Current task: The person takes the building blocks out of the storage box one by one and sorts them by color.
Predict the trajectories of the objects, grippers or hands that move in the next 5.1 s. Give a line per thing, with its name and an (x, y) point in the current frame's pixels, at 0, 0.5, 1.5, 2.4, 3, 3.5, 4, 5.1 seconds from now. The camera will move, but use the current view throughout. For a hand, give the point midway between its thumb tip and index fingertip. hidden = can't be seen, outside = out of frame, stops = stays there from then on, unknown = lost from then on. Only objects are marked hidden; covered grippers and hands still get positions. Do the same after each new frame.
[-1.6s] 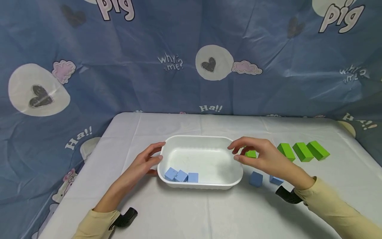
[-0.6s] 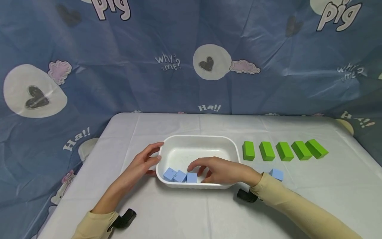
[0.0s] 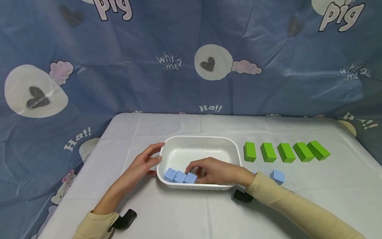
light blue cube block: (190, 179) (189, 177) (188, 168) (194, 158) (210, 152) (231, 146) (249, 144) (291, 157)
right hand: (187, 180) (186, 179) (186, 169) (192, 159) (208, 153) (230, 147) (247, 144) (289, 157)

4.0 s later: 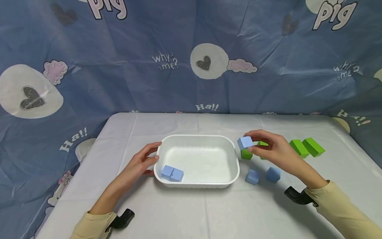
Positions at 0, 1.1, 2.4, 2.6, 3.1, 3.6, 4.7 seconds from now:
light blue cube block: (245, 143) (286, 155) (295, 170) stops
right hand: (243, 143) (285, 154) (294, 168) (297, 166) (293, 161) (275, 156) (217, 168)

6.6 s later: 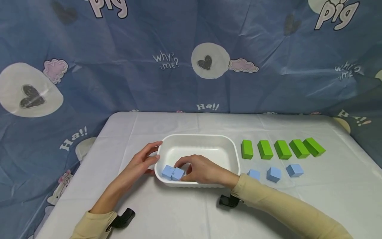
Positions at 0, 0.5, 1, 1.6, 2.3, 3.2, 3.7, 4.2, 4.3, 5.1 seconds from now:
light blue cube block: (178, 174) (180, 166) (185, 160) (195, 160) (222, 152) (251, 149) (268, 147) (289, 150) (293, 151) (314, 165)
right hand: (174, 175) (175, 168) (181, 161) (191, 162) (218, 153) (247, 149) (265, 148) (285, 150) (289, 151) (309, 162)

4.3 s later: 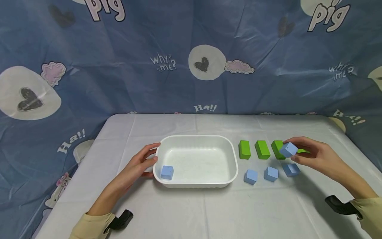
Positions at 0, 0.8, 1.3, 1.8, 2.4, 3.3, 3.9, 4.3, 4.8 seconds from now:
light blue cube block: (288, 150) (309, 163) (308, 168) stops
right hand: (285, 150) (305, 161) (304, 165) (307, 163) (304, 154) (265, 148) (239, 147) (224, 150) (207, 154)

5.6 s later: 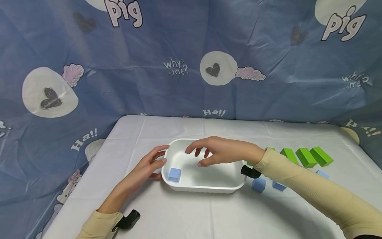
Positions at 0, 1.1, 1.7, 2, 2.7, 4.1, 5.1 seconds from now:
light blue cube block: (174, 175) (174, 175) (175, 175) (177, 172) (185, 159) (227, 156) (266, 155)
right hand: (189, 160) (171, 176) (172, 177) (175, 173) (183, 160) (224, 157) (263, 155)

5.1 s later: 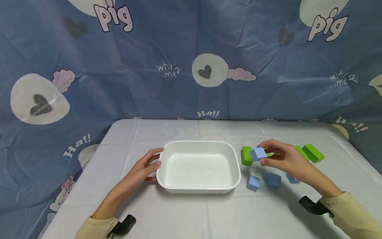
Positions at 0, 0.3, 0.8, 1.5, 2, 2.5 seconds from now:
light blue cube block: (258, 154) (271, 155) (292, 156) (315, 159) (330, 165) (331, 171)
right hand: (256, 154) (268, 156) (290, 156) (312, 159) (326, 165) (328, 170)

